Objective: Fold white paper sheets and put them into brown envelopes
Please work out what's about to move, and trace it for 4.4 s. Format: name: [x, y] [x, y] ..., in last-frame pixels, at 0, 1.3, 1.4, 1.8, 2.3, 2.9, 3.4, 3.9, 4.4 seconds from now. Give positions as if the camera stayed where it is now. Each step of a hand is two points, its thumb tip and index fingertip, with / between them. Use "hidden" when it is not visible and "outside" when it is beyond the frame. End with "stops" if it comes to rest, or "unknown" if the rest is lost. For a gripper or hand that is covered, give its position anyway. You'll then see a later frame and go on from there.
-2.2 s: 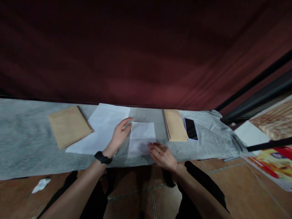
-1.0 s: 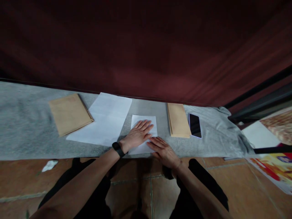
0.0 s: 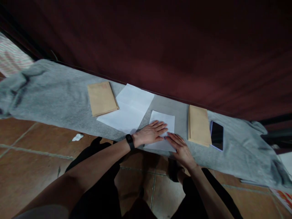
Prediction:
folded white paper sheet: [160, 131] [163, 127] [163, 126] [164, 125] stops
left hand: [163, 140]/[168, 131] [153, 133]/[153, 134] [154, 131]/[150, 134] [155, 128]/[152, 132] [153, 124]/[150, 127] [152, 121]/[150, 120] [152, 121]/[150, 120] [152, 121]/[149, 119] [152, 120]/[148, 118]
right hand: [172, 148]/[165, 137] [174, 138]/[169, 136] [174, 136]/[170, 136] [175, 133]/[172, 137] [174, 131]/[174, 135] [173, 127]/[175, 129] [165, 128]/[165, 121] [161, 129]/[166, 120] [161, 129]/[166, 120]

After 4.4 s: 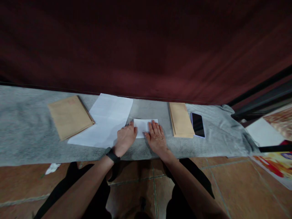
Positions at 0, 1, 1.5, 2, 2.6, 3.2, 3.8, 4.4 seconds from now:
left hand: [135, 127]/[131, 125] [146, 140]/[146, 128] [142, 138]/[144, 129] [151, 138]/[151, 127] [150, 138]/[149, 127] [144, 133]/[142, 123] [146, 129]/[144, 120] [139, 123]/[139, 121]
right hand: [146, 134]/[149, 123] [155, 134]/[155, 124] [160, 132]/[160, 126] [150, 133]/[148, 125] [151, 134]/[152, 125] [151, 134]/[153, 124] [154, 132]/[155, 123] [155, 132]/[157, 123]

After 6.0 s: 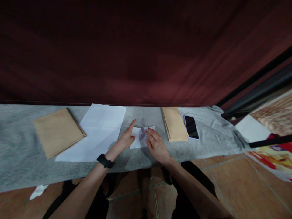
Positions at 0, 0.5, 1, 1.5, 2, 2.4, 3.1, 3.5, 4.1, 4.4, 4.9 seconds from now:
left hand: [133, 137]/[135, 120] [138, 137]/[139, 126] [142, 144]/[139, 133] [139, 144]/[136, 132] [139, 144]/[137, 132] [144, 145]/[146, 133] [143, 144]/[138, 131] [142, 143]/[136, 131] [141, 143]/[137, 130] [137, 142]/[135, 131] [145, 157]/[146, 144]
right hand: [148, 141]/[145, 132] [144, 143]/[144, 133] [148, 142]/[149, 131] [152, 141]/[153, 131] [143, 141]/[141, 132] [146, 141]/[143, 132] [148, 141]/[150, 130] [152, 140]/[154, 130] [143, 152]/[142, 139] [147, 152]/[148, 139] [149, 151]/[150, 137]

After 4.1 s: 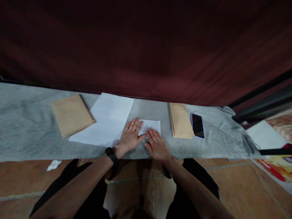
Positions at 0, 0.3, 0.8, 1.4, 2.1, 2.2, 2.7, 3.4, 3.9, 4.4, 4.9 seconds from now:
left hand: [145, 135]/[142, 122] [141, 133]/[140, 123] [148, 148]/[150, 136] [146, 152]/[146, 137] [142, 144]/[140, 129] [145, 141]/[144, 128] [149, 134]/[148, 123] [145, 137]/[146, 126] [139, 138]/[140, 129] [138, 127]/[139, 126] [139, 122]/[140, 123]
right hand: [147, 143]/[147, 131] [150, 144]/[153, 131] [153, 143]/[155, 130] [146, 145]/[147, 132] [150, 147]/[153, 133] [150, 146]/[153, 133] [156, 133]/[153, 129] [151, 139]/[151, 128] [151, 142]/[153, 130] [158, 131]/[155, 131] [160, 126]/[159, 127]

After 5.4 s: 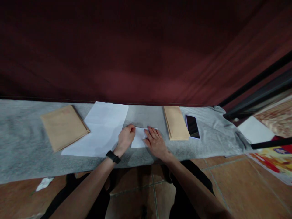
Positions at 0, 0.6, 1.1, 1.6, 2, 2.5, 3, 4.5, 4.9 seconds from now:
left hand: [134, 128]/[135, 130] [149, 144]/[144, 132] [147, 144]/[141, 131] [147, 144]/[142, 131] [142, 143]/[140, 131] [138, 138]/[136, 128] [134, 134]/[136, 128] [146, 145]/[142, 132] [147, 145]/[141, 132]
right hand: [146, 139]/[145, 130] [148, 141]/[146, 130] [152, 140]/[152, 130] [153, 142]/[154, 131] [146, 145]/[146, 134] [152, 138]/[150, 131] [155, 133]/[151, 128] [150, 142]/[151, 131] [153, 141]/[157, 130]

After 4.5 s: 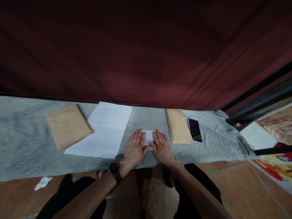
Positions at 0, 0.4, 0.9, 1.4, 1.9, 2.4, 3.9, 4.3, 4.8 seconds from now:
left hand: [149, 147]/[145, 134] [149, 147]/[144, 134] [149, 147]/[143, 134] [150, 147]/[143, 133] [150, 166]/[151, 150] [145, 171]/[142, 152] [144, 135]/[144, 133] [141, 134]/[142, 130] [143, 137]/[144, 131]
right hand: [153, 144]/[153, 133] [156, 143]/[159, 132] [158, 146]/[162, 135] [151, 157]/[154, 144] [153, 160]/[158, 147] [155, 159]/[159, 147] [162, 133]/[162, 136] [156, 140]/[157, 130] [149, 147]/[149, 137]

